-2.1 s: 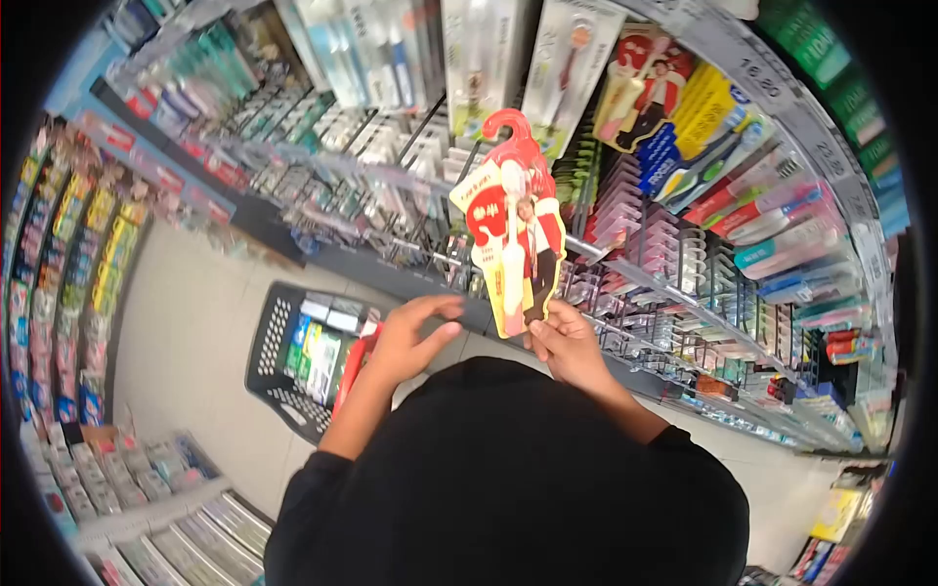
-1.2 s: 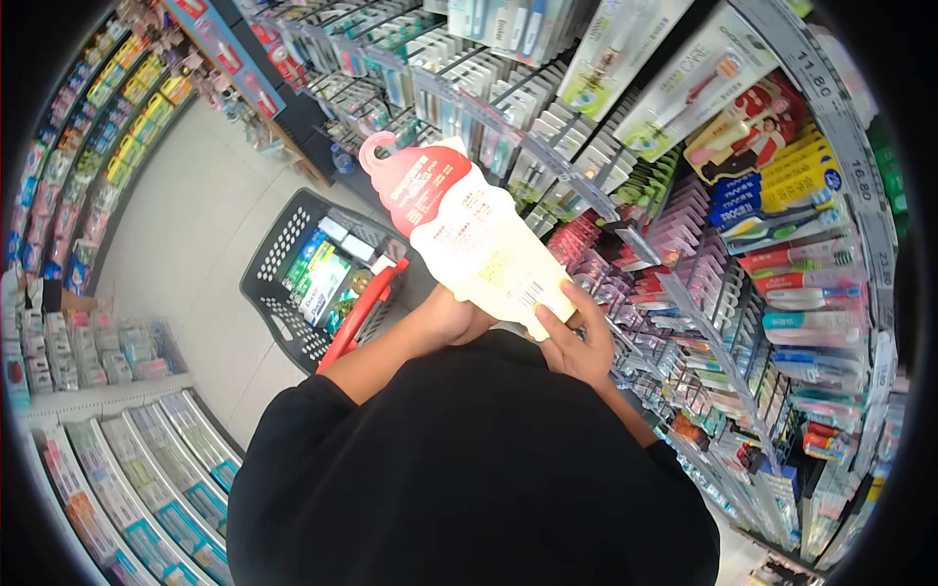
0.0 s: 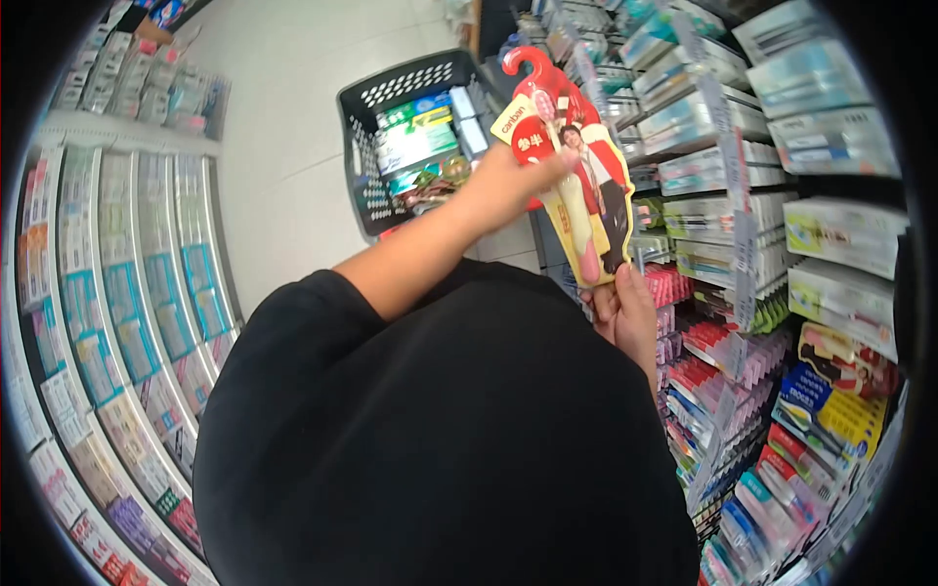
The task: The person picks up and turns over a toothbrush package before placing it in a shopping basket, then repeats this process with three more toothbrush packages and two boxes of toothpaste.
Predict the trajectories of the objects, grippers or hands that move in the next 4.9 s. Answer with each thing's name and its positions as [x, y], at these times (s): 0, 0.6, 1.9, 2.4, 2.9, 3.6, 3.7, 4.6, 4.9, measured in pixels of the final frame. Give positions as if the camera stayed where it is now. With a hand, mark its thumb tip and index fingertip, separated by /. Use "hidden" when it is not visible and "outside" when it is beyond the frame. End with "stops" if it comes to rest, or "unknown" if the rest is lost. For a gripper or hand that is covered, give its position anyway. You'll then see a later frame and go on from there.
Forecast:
red and yellow toothbrush package: [569, 173] [394, 139] hidden hidden hidden hidden hidden hidden hidden
dark shopping basket with red handle: [415, 144] [415, 144] [432, 137] [431, 136] [399, 119] [381, 44] [380, 35] outside outside
left hand: [571, 153]/[575, 139] [396, 137]/[394, 132] [479, 237]/[460, 222] [477, 231]/[460, 219] [465, 200]/[453, 189] [416, 62]/[403, 61] [410, 45]/[396, 48] outside outside
right hand: [623, 266]/[598, 256] [559, 204]/[543, 203] [490, 224]/[503, 211] [485, 212]/[499, 206] [475, 185]/[490, 175] [420, 47]/[433, 30] [418, 33]/[427, 17] outside outside

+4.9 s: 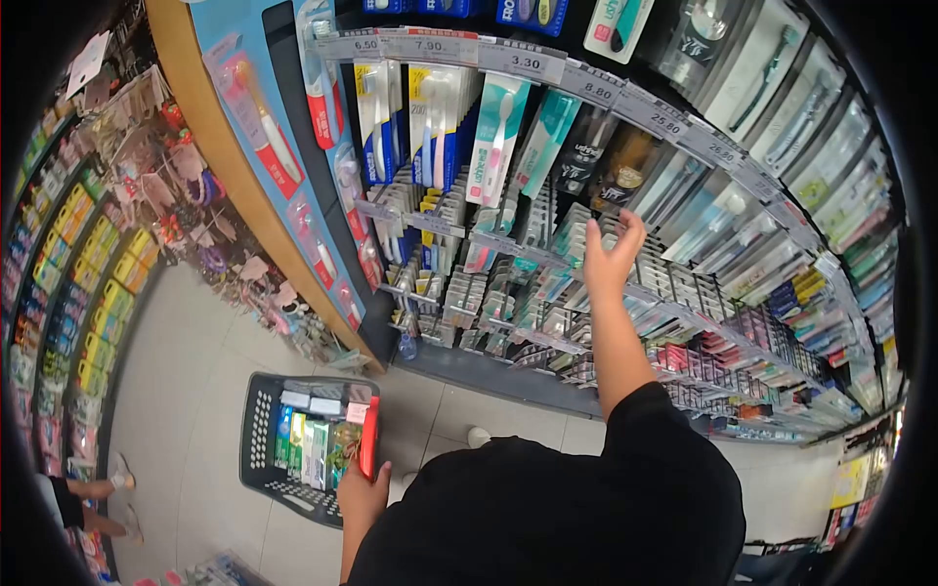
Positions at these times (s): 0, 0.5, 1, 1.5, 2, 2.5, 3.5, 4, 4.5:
gold toothbrush box: [624, 170] [627, 169] [651, 211] [648, 235] [454, 305] [415, 329] [381, 347] [392, 345] [404, 351]
left hand: [386, 467]/[365, 467] [399, 430]/[361, 412] [392, 422]/[364, 409] [399, 430]/[355, 397] [438, 370]/[420, 327] [422, 368]/[405, 339] [356, 354]/[395, 328] [424, 378]/[365, 337] [396, 371]/[383, 344]
right hand: [590, 221]/[623, 211] [597, 190]/[630, 188] [608, 251]/[627, 236] [603, 281]/[616, 261] [460, 368]/[458, 335] [442, 393]/[429, 359] [438, 423]/[418, 401] [441, 425]/[420, 365] [454, 397]/[426, 381]

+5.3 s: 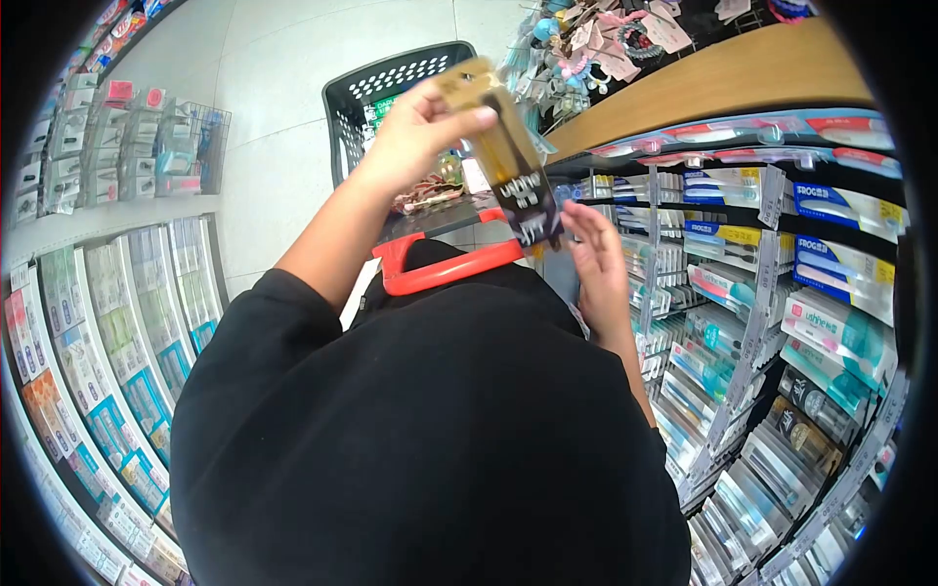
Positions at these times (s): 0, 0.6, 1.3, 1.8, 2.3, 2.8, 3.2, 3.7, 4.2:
gold toothbrush box: [506, 158] [445, 171] [462, 185] hidden hidden hidden hidden hidden hidden
black and silver toothbrush box: [815, 406] [815, 406] [815, 406] [815, 406] [814, 405] [805, 439] [794, 474] [793, 476] [755, 368]
left hand: [490, 115]/[486, 87] [428, 181]/[419, 165] [467, 193]/[451, 178] [553, 292]/[557, 258] [556, 293]/[567, 255] [556, 294]/[564, 253] [556, 288]/[559, 248] [557, 288]/[559, 249] [652, 357]/[679, 328]
right hand: [573, 245]/[579, 206] [602, 267]/[593, 260] [672, 326]/[664, 318] [770, 428]/[770, 423] [796, 388]/[797, 404] [774, 427]/[785, 420] [755, 465]/[768, 451] [747, 469]/[762, 453] [684, 388]/[704, 364]

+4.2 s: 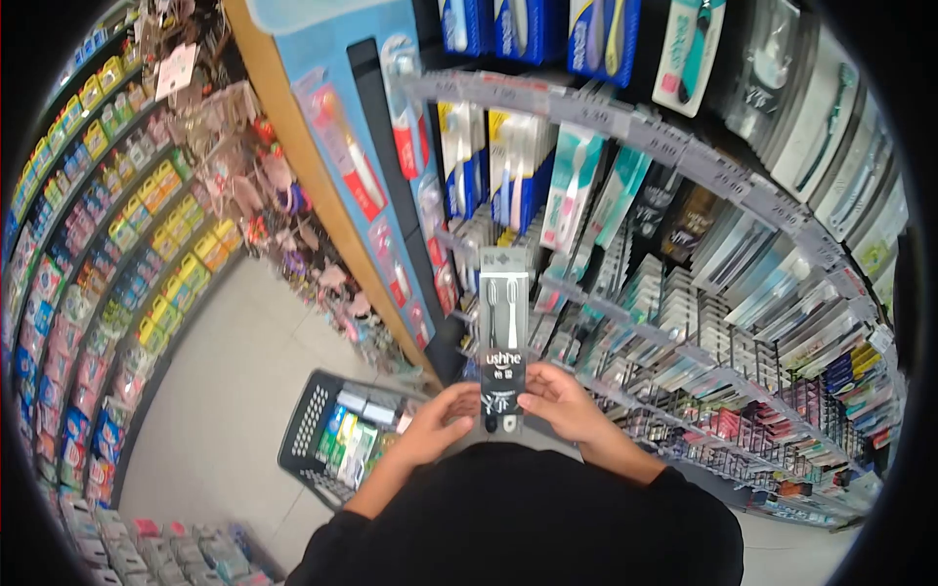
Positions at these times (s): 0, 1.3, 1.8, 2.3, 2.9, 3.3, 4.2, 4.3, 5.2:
black and silver toothbrush box: [504, 340] [499, 341] [530, 362] [535, 365] [534, 365] [538, 370] [510, 366] [520, 352] [525, 351]
left hand: [472, 421]/[477, 387] [488, 429]/[486, 391] [491, 438]/[488, 409] [494, 434]/[494, 406] [493, 431]/[493, 404] [496, 434]/[495, 407] [472, 408]/[511, 410] [471, 396]/[515, 409] [470, 405]/[508, 414]
right hand: [520, 399]/[513, 374] [518, 399]/[508, 368] [564, 339]/[557, 316] [567, 350]/[558, 318] [568, 349]/[559, 317] [573, 351]/[566, 318] [523, 368]/[519, 315] [513, 368]/[518, 323] [521, 358]/[526, 321]

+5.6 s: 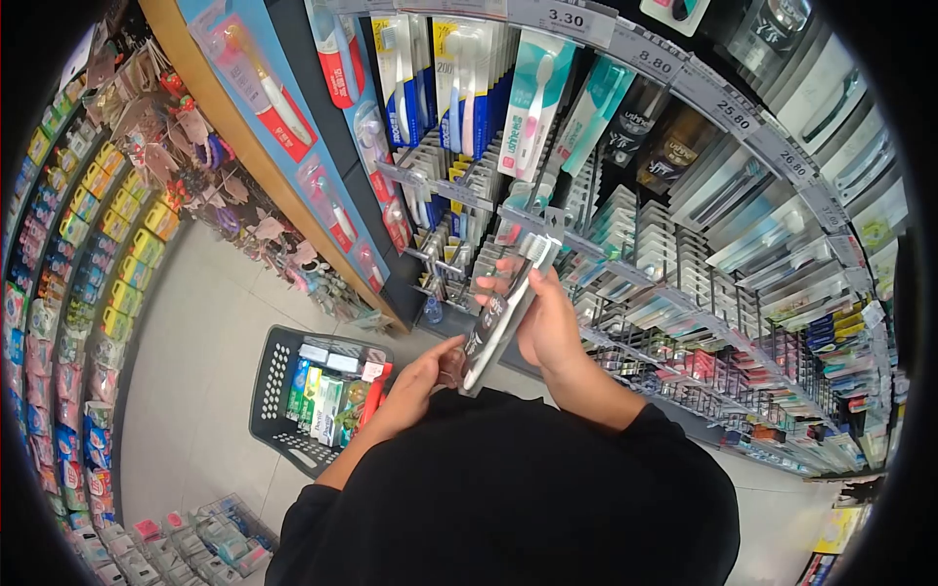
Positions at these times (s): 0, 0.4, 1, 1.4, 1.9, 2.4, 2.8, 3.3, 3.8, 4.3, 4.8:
black and silver toothbrush box: [507, 305] [573, 278] [630, 221] [642, 197] [643, 183] [639, 137] stops
gold toothbrush box: [676, 149] [676, 149] [676, 149] [676, 149] [676, 149] [676, 149] [676, 149] [670, 162] [697, 211] [708, 232] [635, 251]
left hand: [433, 366]/[458, 340] [461, 401]/[460, 400] [460, 373]/[450, 368] [486, 405]/[494, 402] [482, 424]/[496, 420] [489, 421]/[503, 416] [480, 426]/[499, 416] [480, 422]/[501, 413] [477, 417]/[498, 410] [476, 417]/[498, 408] [477, 409]/[487, 406]
right hand: [537, 264]/[512, 250] [604, 231]/[576, 221] [665, 180]/[683, 145] [669, 156]/[694, 119] [671, 138]/[682, 106] [672, 130]/[684, 109] [670, 158]/[701, 158] [670, 161]/[685, 155] [704, 221]/[703, 201] [713, 258]/[713, 230] [638, 284]/[638, 259]

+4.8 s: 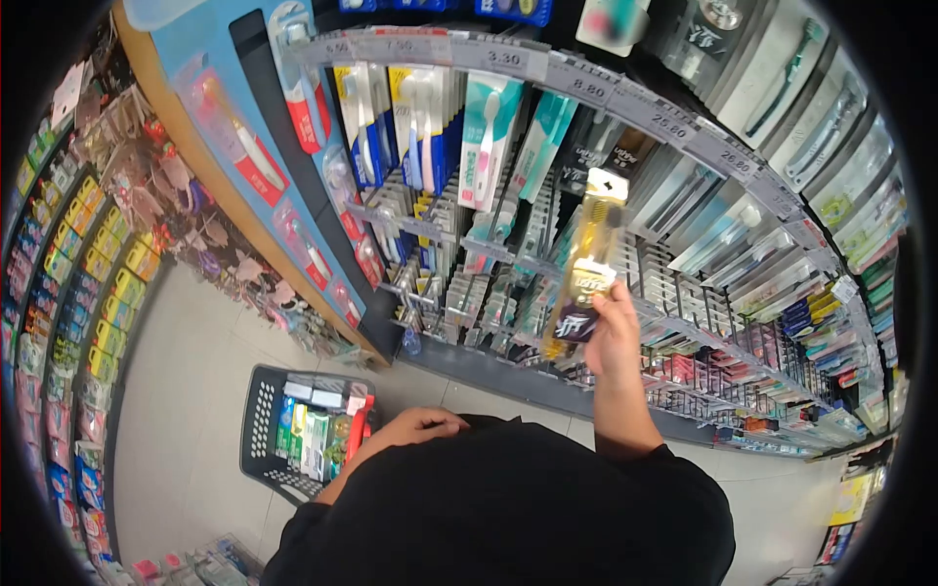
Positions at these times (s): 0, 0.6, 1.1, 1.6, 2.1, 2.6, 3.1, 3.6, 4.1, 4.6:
gold toothbrush box: [586, 267] [436, 323] [431, 320] [436, 321] [447, 326] [442, 330] [436, 332] [390, 342] [396, 339] [429, 350]
left hand: [455, 430]/[465, 427] [430, 409]/[428, 388] [429, 408]/[425, 390] [433, 410]/[425, 396] [437, 414]/[428, 393] [434, 416]/[430, 393] [426, 407]/[422, 374] [423, 412]/[418, 374] [418, 419]/[413, 375] [423, 413]/[407, 358]
right hand: [594, 297]/[593, 274] [450, 347]/[444, 326] [447, 348]/[440, 326] [450, 346]/[442, 327] [458, 349]/[449, 331] [458, 351]/[444, 336] [452, 363]/[444, 328] [432, 408]/[419, 380] unknown

